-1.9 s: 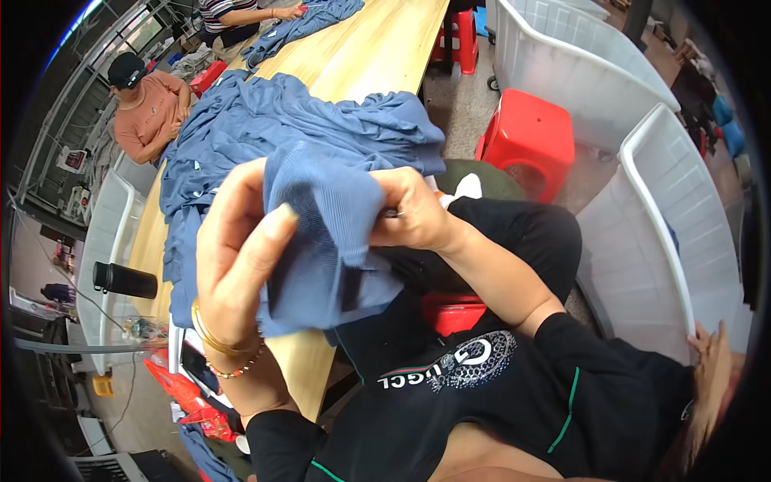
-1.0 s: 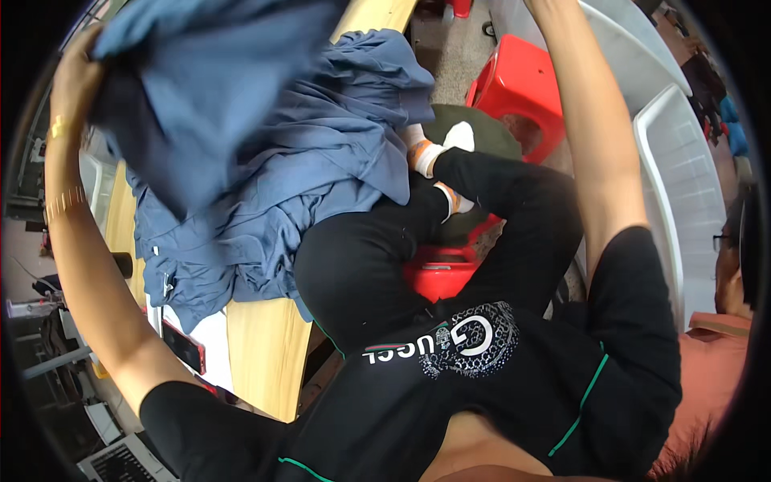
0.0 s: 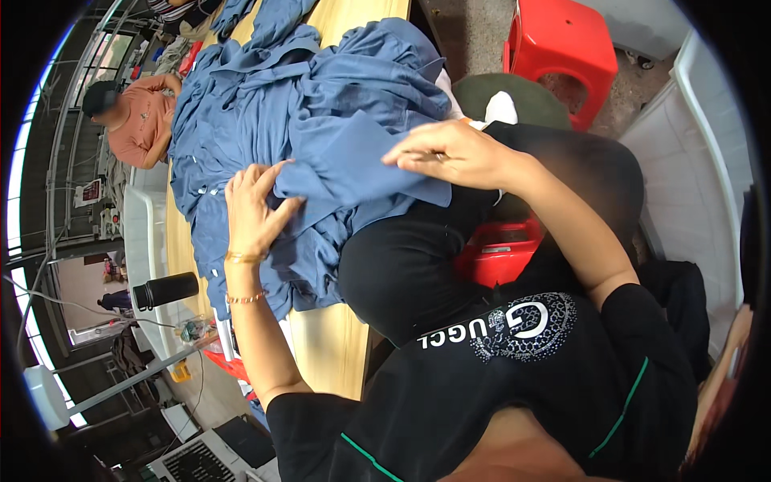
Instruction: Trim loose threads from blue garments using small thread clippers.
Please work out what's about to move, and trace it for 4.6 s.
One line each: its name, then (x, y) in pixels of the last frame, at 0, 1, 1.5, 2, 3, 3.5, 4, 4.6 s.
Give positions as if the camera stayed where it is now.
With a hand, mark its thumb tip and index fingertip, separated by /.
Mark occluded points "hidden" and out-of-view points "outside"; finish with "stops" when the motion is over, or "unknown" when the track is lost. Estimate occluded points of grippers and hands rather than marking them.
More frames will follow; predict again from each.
small black thread clippers: (431, 157) (555, 93) (554, 104) (491, 91) (483, 117) (562, 87) (523, 81) (470, 78)
blue collared shirt: (325, 151) (367, 100) (370, 118) (310, 148) stops
left hand: (299, 189)/(282, 168) (309, 111)/(323, 102) (354, 126)/(371, 104) (319, 162)/(316, 137) (305, 162)/(308, 142) (305, 190)/(311, 170) (286, 209)/(293, 190) (282, 131)/(281, 125)
right hand: (404, 163)/(392, 157) (526, 83)/(494, 87) (531, 84)/(495, 84) (511, 91)/(484, 96) (507, 101)/(488, 111) (544, 75)/(522, 80) (516, 52)/(496, 59) (452, 71)/(437, 84)

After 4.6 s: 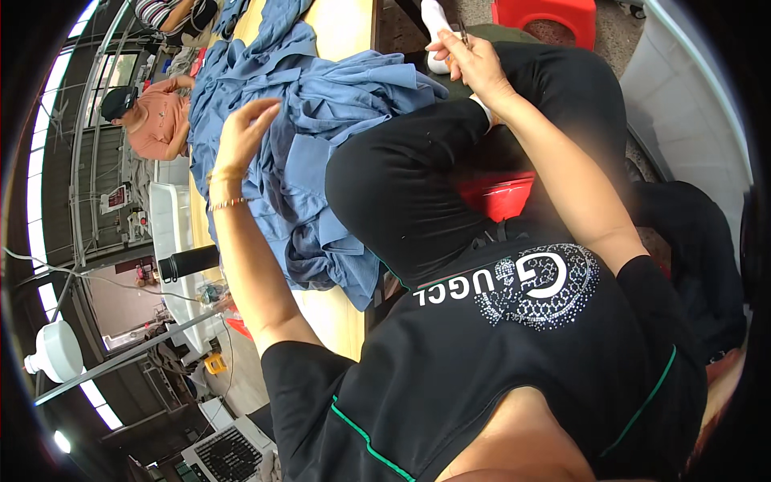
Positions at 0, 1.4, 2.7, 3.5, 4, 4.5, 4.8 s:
small black thread clippers: (464, 39) (427, 53) outside (394, 32) (381, 115) (406, 82) (412, 74)
blue collared shirt: (325, 102) (359, 95) (359, 31) (283, 23) (333, 101) (349, 73) (347, 88)
left hand: (277, 111)/(278, 106) (319, 60)/(322, 51) (319, 15)/(313, 11) (256, 65)/(252, 58) (288, 101)/(295, 78) (313, 74)/(311, 63) (314, 87)/(311, 76)
right hand: (441, 32)/(431, 48) (417, 65)/(424, 75) outside unknown

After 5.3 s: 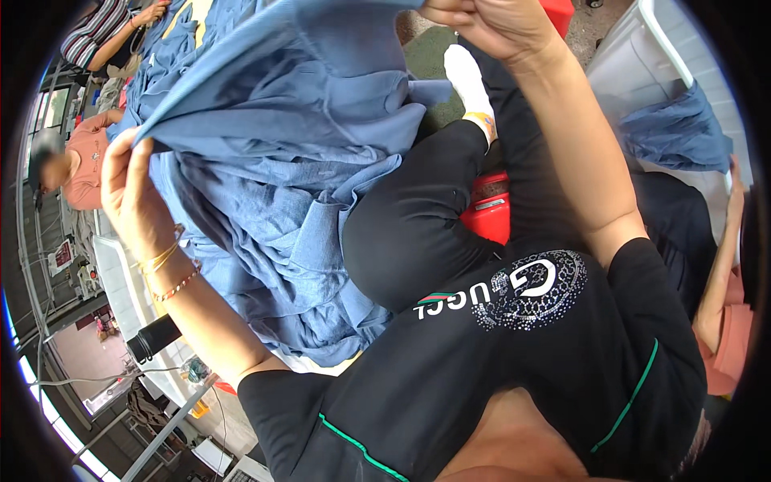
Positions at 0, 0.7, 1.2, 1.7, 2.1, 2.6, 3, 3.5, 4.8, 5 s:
small black thread clippers: hidden hidden (434, 233) (434, 93) (464, 18) (468, 12) (471, 24) (465, 31) (366, 88) (358, 65)
blue collared shirt: (295, 102) (329, 126) (357, 156) (366, 167) (380, 151) (366, 120) (369, 128) (381, 140) (356, 149) (354, 144)
left hand: (141, 145)/(138, 130) (266, 190)/(268, 177) (324, 147)/(316, 127) (359, 182)/(359, 164) (344, 123)/(336, 95) (369, 108)/(362, 81) (352, 96)/(361, 81) (348, 98)/(363, 90) (332, 91)/(349, 85) (338, 79)/(354, 76)
right hand: outside (405, 38)/(415, 27) (427, 265)/(424, 254) (414, 120)/(400, 83) (439, 27)/(463, 48) (442, 22)/(457, 44) (446, 37)/(460, 55) (451, 39)/(457, 56) (381, 95)/(363, 76) (366, 81)/(356, 65)

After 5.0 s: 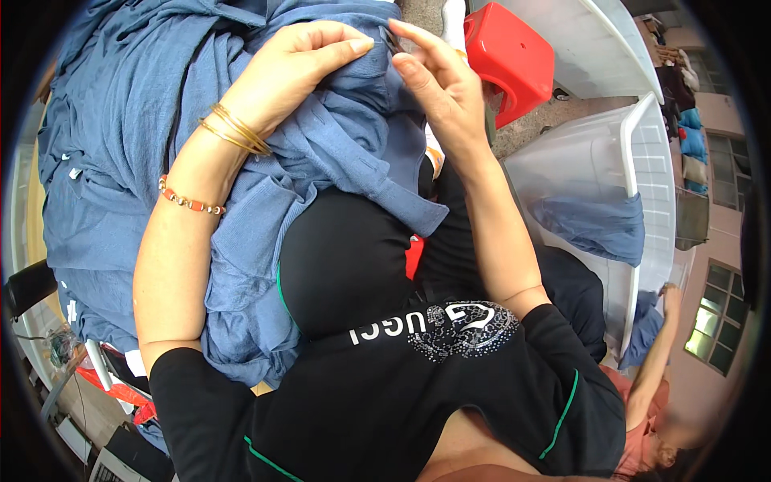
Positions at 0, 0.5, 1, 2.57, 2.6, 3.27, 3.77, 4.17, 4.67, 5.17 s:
small black thread clippers: (394, 46) (447, 3) (357, 42) (321, 47) (321, 48) (422, 50) (470, 125) (477, 133) (454, 147) (472, 136)
blue collared shirt: (331, 127) (310, 92) (291, 107) (281, 109) (281, 110) (358, 77) outside outside (379, 19) (379, 19)
blue collared shirt: hidden hidden hidden hidden hidden hidden (250, 118) (250, 118) (261, 112) (236, 163)
left hand: (367, 47)/(375, 54) (322, 41)/(328, 39) (316, 35)/(328, 40) (279, 31)/(289, 20) (280, 31)/(290, 21) (305, 148)/(323, 63) unknown
right hand: (393, 66)/(389, 45) (414, 21)/(412, 25) (357, 62)/(352, 25) (323, 64)/(316, 31) (323, 63)/(316, 31) (415, 65)/(418, 43) (461, 129)/(461, 114) (463, 130)/(461, 116) (446, 152)/(445, 134) (443, 161)/(427, 137)

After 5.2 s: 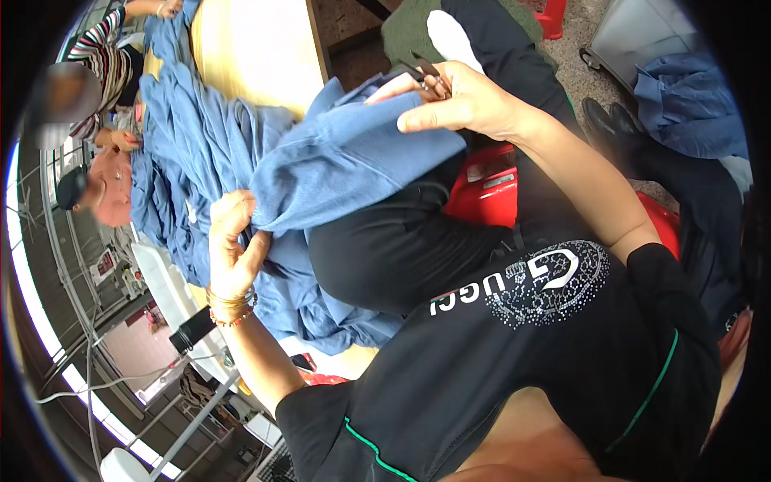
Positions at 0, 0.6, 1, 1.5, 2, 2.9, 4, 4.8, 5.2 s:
small black thread clippers: (425, 75) (442, 276) (441, 276) (476, 61) (449, 57) (441, 56) (453, 19) (439, 25) (436, 19)
blue collared shirt: (343, 163) (376, 178) (383, 181) (394, 168) (398, 172) (400, 166) (445, 109) (448, 105) (448, 104)
left hand: (265, 232)/(260, 207) (356, 89)/(330, 71) (417, 83)/(400, 81) (410, 60)/(412, 65) (402, 60)/(410, 55) (409, 59)/(419, 61) (384, 49)/(400, 36) (391, 36)/(406, 45) (400, 41)/(414, 46)
right hand: (403, 125)/(382, 110) (444, 288)/(418, 287) (450, 289)/(424, 285) (475, 74)/(464, 53) (452, 72)/(441, 47) (448, 66)/(437, 51) (432, 40)/(430, 34) (422, 39)/(421, 46) (422, 34)/(419, 44)

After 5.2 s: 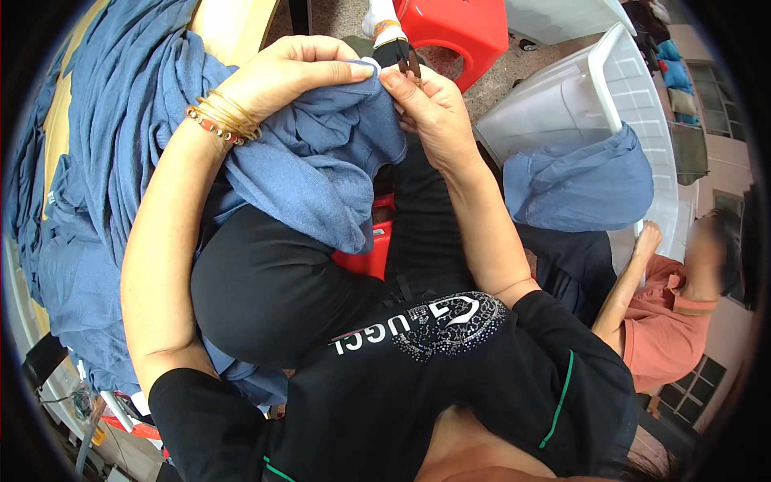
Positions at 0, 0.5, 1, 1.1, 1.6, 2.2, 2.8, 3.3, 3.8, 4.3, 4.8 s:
small black thread clippers: (410, 64) (409, 78) (389, 87) (391, 88) (380, 90) (390, 93) (398, 68) (335, 80) (340, 76) (348, 60) outside
blue collared shirt: (319, 154) (322, 156) (318, 154) (318, 153) (318, 157) (313, 159) (306, 144) (299, 151) (299, 156) (294, 152) (272, 126)
left hand: (364, 68)/(367, 79) (357, 56)/(367, 71) (352, 53)/(361, 69) (351, 53)/(361, 70) (352, 65)/(360, 78) (347, 67)/(351, 78) (300, 64)/(306, 70) (295, 64)/(308, 68) (302, 67)/(310, 73) (299, 70)/(294, 73) (216, 87)/(225, 83)
right hand: (389, 72)/(375, 80) (383, 81)/(376, 71) (384, 105)/(385, 69) (384, 105)/(385, 69) (375, 103)/(374, 71) (366, 103)/(359, 90) (379, 80)/(376, 58) (339, 93)/(337, 63) (341, 90)/(337, 62) (325, 65)/(316, 71) (327, 5)/(324, 13)

